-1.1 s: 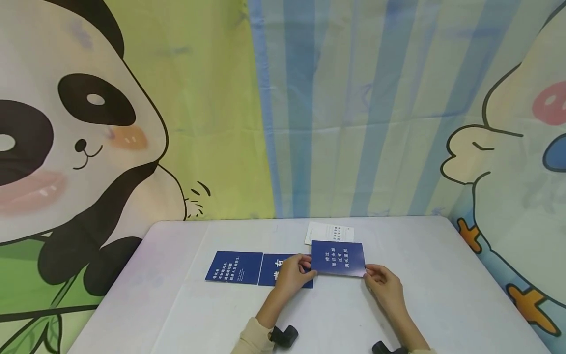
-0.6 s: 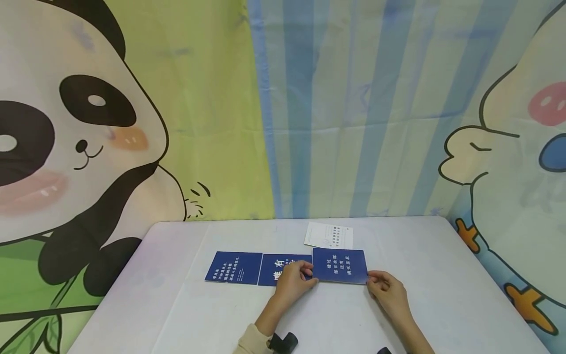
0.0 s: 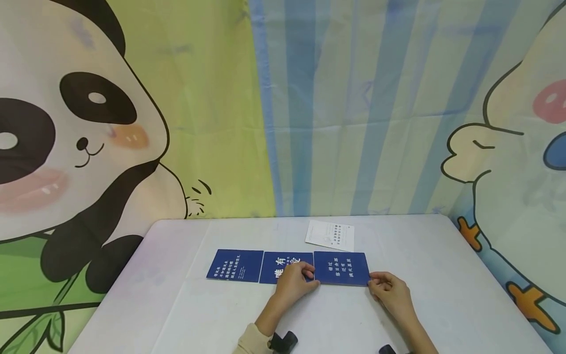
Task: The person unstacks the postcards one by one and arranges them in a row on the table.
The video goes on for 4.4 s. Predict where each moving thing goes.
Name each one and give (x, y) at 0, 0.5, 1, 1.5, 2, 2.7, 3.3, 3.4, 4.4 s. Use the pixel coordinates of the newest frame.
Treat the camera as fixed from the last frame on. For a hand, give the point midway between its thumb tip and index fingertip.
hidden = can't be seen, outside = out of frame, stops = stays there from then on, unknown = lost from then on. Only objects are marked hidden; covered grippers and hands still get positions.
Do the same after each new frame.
left hand: (315, 280) (314, 283) (314, 279) (312, 272) (310, 261) (307, 249) stops
right hand: (369, 282) (370, 282) (370, 282) (369, 275) (367, 264) (361, 251) stops

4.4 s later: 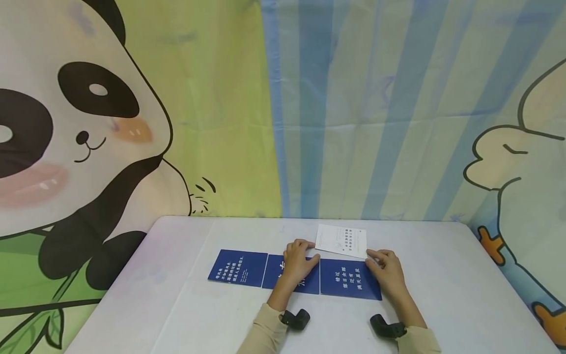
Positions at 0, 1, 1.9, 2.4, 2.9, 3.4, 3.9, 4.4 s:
white postcard with dark text: (341, 241) (345, 235) (351, 241) (362, 250) (379, 262) (395, 271) (406, 278) (412, 281)
left hand: (315, 252) (317, 244) (324, 250) (335, 260) (348, 271) (364, 281) (374, 290) (380, 296)
right hand: (368, 257) (372, 251) (378, 255) (389, 266) (406, 280) (426, 291) (439, 296) (447, 299)

